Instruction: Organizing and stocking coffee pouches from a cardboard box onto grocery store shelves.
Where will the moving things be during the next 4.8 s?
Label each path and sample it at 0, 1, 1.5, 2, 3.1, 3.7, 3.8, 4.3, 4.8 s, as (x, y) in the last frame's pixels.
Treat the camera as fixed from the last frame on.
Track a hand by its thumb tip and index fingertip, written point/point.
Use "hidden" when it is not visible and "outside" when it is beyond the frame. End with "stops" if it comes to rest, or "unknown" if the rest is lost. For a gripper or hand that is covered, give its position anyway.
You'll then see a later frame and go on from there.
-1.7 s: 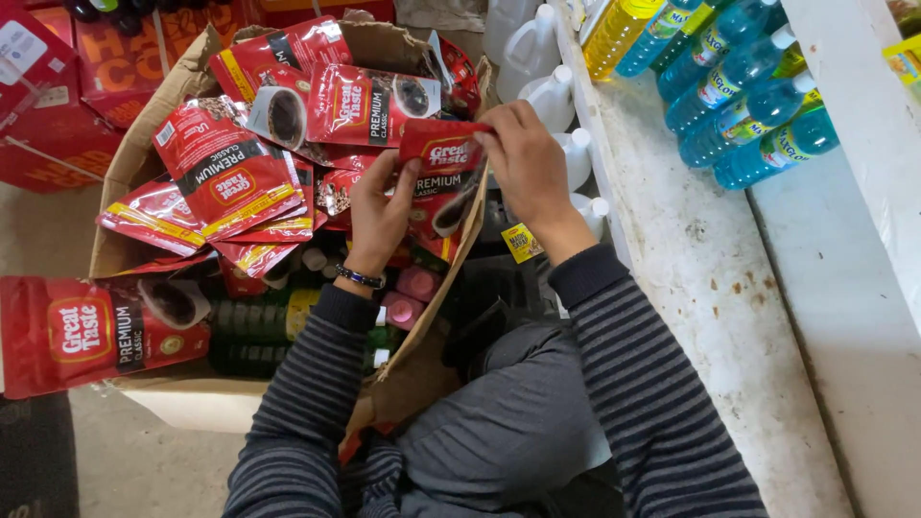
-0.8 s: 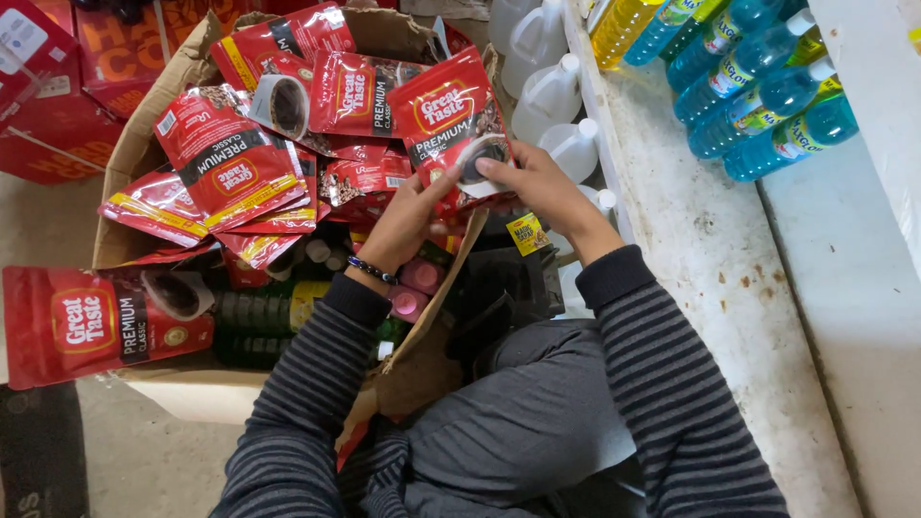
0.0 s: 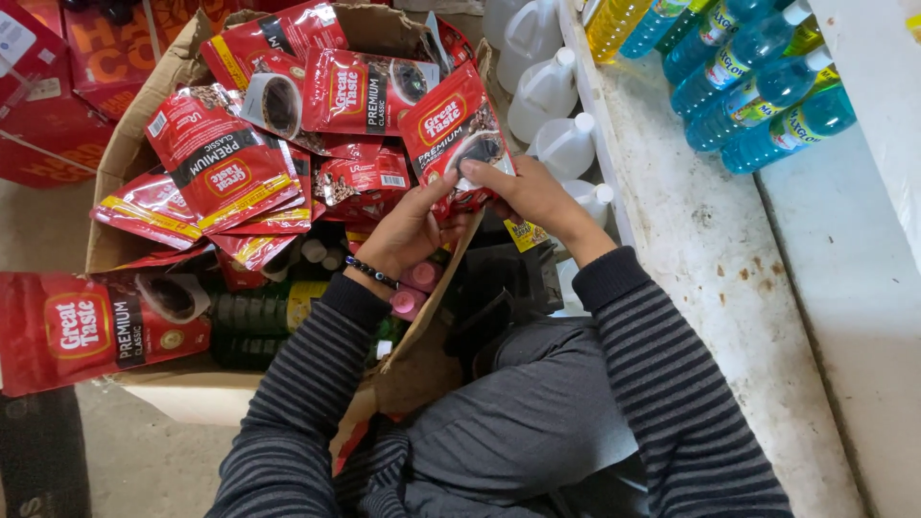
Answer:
red Great Taste coffee pouch: (458, 141) (459, 127) (475, 129) (470, 128) (486, 132) (505, 145) (525, 153) (646, 191) (902, 225)
left hand: (448, 176)/(465, 177) (446, 176)/(448, 156) (454, 179)/(458, 170) (465, 191)/(463, 168) (460, 188)/(451, 169) (472, 201)/(460, 170) (485, 205)/(466, 174) (583, 233)/(573, 186) (766, 249)/(765, 197)
right hand: (471, 165)/(480, 194) (488, 165)/(488, 141) (500, 149)/(498, 136) (483, 175)/(483, 163) (516, 146)/(513, 137) (561, 142)/(566, 131) (595, 144)/(617, 121) (738, 198)/(749, 184) outside

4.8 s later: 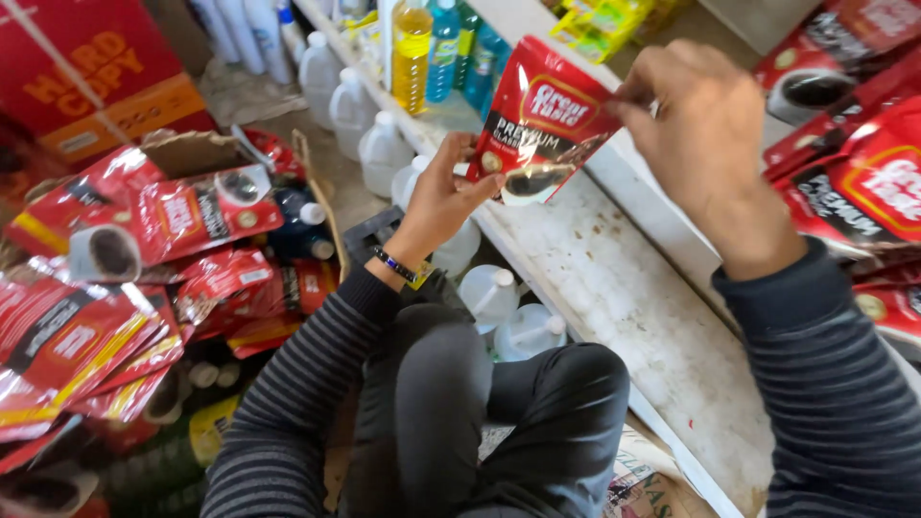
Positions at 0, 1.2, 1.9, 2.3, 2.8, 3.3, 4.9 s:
red Great Taste coffee pouch: (544, 122) (787, 49) (800, 72) (798, 68) (796, 70) (799, 77) (821, 82)
left hand: (500, 178)/(483, 143) (722, 67)/(709, 68) (744, 72)/(735, 71) (750, 111)/(729, 75) (746, 124)/(712, 71) (746, 129)/(711, 73) (758, 145)/(750, 77)
right hand: (620, 110)/(639, 105) outside (888, 33)/(892, 7) (880, 41)/(873, 16) (867, 41)/(853, 6) (871, 46)/(872, 11) (914, 33)/(895, 22)

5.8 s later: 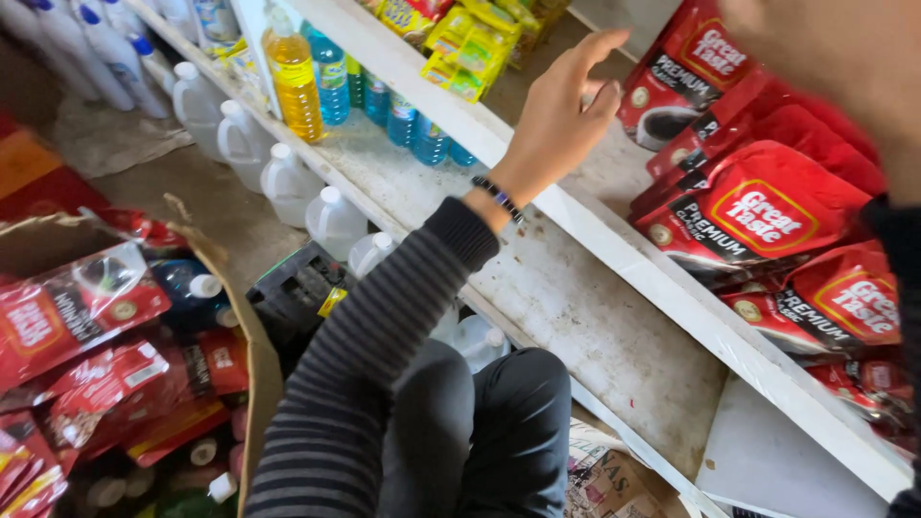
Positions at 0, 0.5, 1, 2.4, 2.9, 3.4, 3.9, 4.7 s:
red Great Taste coffee pouch: (112, 388) (112, 388) (112, 388) (150, 355) (168, 330) (2, 381) (105, 351) (132, 308)
left hand: (611, 88)/(617, 32) (334, 312)/(326, 283) (142, 402)/(131, 384) (102, 377)/(82, 380) (126, 362)/(164, 384) (51, 390)/(87, 347) (110, 363)/(127, 336) (154, 349)/(137, 327)

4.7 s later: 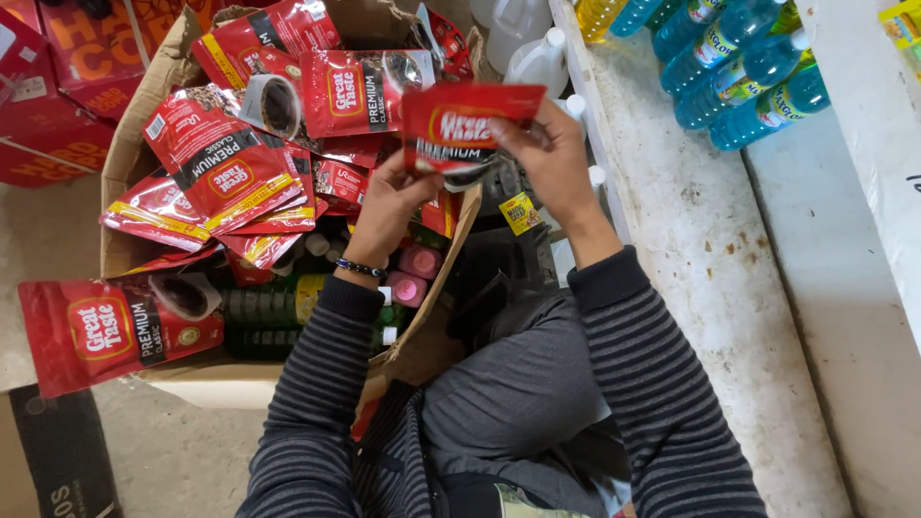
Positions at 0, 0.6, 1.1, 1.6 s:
red Great Taste coffee pouch: (466, 134) (475, 118) stops
left hand: (436, 176)/(433, 150) (420, 163)/(446, 170) (416, 165)/(423, 157) (410, 162)/(417, 167)
right hand: (493, 130)/(493, 102) (501, 112)/(502, 93) (508, 107)/(501, 93) (522, 101)/(504, 90)

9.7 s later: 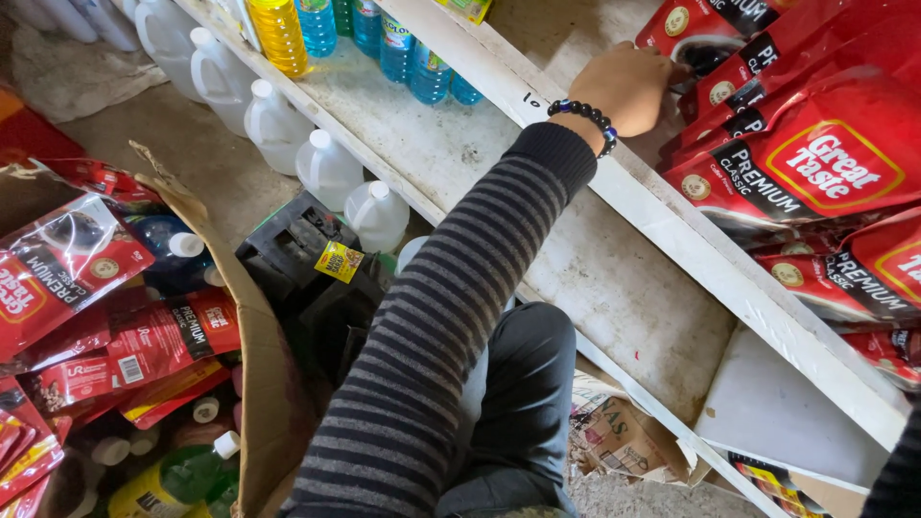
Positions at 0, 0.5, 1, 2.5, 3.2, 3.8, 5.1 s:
red Great Taste coffee pouch: (170, 340) (170, 340) (170, 340) (118, 314) (4, 234) (31, 224) (226, 241)
left hand: (668, 90)/(684, 67) (666, 63)/(682, 51) (458, 131)/(458, 77) (144, 317)/(144, 312) outside (74, 287)/(74, 255) (172, 299)/(176, 271)

